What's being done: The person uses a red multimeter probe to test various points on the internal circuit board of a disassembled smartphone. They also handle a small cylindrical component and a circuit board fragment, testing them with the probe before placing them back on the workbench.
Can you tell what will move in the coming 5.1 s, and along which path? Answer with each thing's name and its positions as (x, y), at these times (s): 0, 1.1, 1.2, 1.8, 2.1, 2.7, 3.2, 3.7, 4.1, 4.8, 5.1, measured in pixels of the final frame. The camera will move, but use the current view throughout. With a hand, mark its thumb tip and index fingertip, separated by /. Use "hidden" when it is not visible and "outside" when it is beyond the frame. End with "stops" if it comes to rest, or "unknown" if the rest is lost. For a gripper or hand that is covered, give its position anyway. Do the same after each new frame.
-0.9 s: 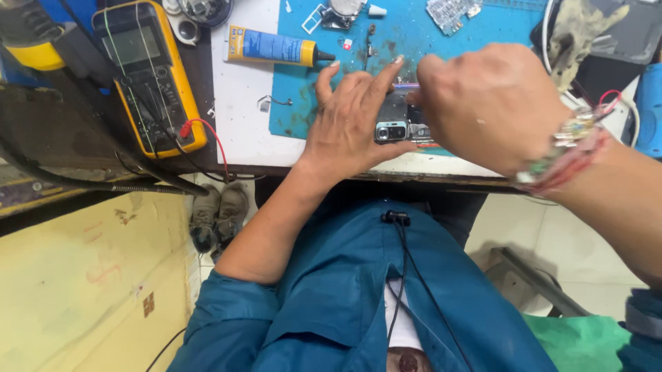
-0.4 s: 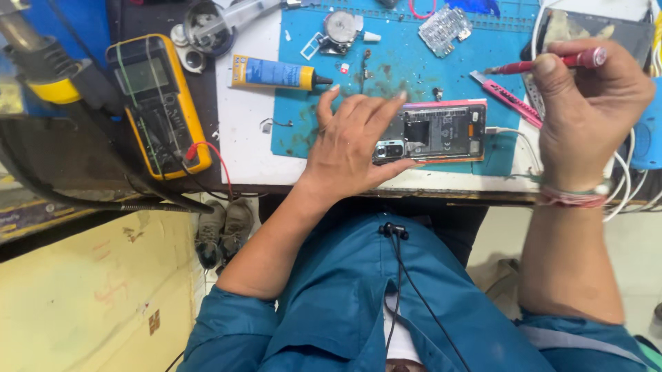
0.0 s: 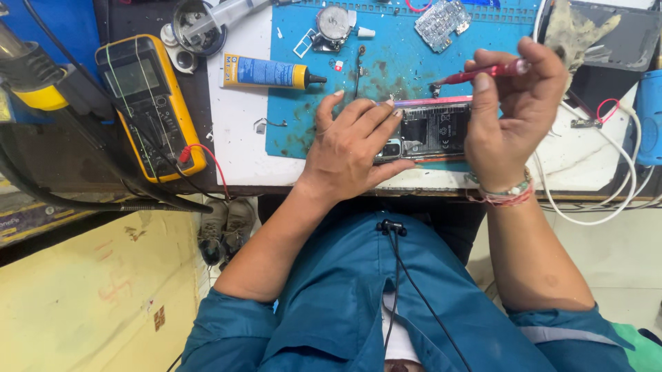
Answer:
red precision screwdriver: (484, 73) (429, 108) (427, 109) (403, 108) (396, 109) hidden hidden (374, 114) (374, 113) (374, 111) (520, 57)
opened smartphone: (428, 132) (410, 140) (410, 140) (406, 138) (403, 140) (390, 144) (388, 142) (386, 145) (385, 144) (411, 146) (417, 137)
left hand: (411, 163)/(397, 114) (375, 127)/(373, 117) (376, 127)/(372, 118) (396, 174)/(341, 83) (393, 178)/(345, 90) (393, 177)/(348, 91) stops
right hand: (484, 76)/(523, 52) (435, 114)/(464, 82) (433, 116)/(463, 83) (412, 107)/(419, 81) (404, 107)/(404, 83) (370, 115)/(380, 101) (389, 115)/(375, 113) (381, 120)/(400, 104) (376, 115)/(384, 103) (382, 97)/(415, 89) (487, 51)/(501, 53)

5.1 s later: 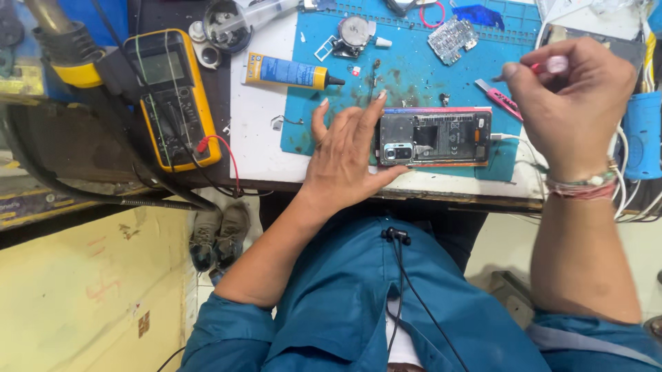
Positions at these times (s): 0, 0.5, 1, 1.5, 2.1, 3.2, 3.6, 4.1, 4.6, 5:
red precision screwdriver: (535, 68) (432, 127) (434, 114) (437, 118) (434, 139) (435, 156) (457, 148) (530, 151) (545, 138) (519, 85)
left hand: (407, 174)/(377, 93) (409, 171)/(373, 85) (411, 173)/(370, 84) (411, 176)/(368, 85) (413, 177)/(368, 87) (408, 166)/(392, 115) stops
right hand: (505, 62)/(518, 64) (403, 127)/(406, 118) (403, 114)/(407, 111) (407, 114)/(410, 113) (400, 130)/(406, 129) (400, 162)/(406, 156) (424, 158)/(430, 155) (488, 159)/(493, 154) (506, 142)/(517, 144) (491, 102)/(507, 101)

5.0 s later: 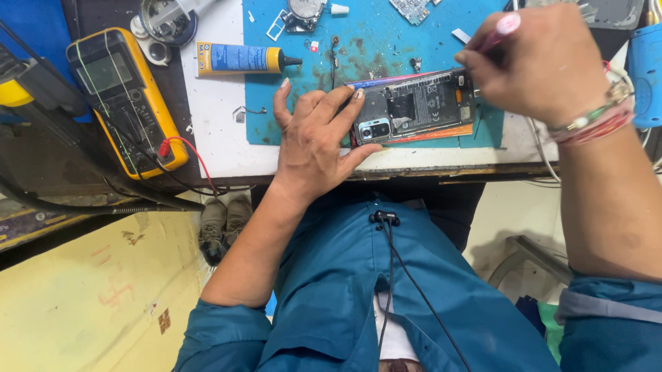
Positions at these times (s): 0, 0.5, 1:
red precision screwdriver: (489, 40) (406, 60) (510, 21)
opened smartphone: (414, 107) (389, 116) (420, 123)
left hand: (379, 153)/(358, 97) (386, 153)/(353, 83) (390, 150)/(371, 105)
right hand: (462, 63)/(481, 60) (382, 64)/(398, 78) (444, 140)/(457, 100)

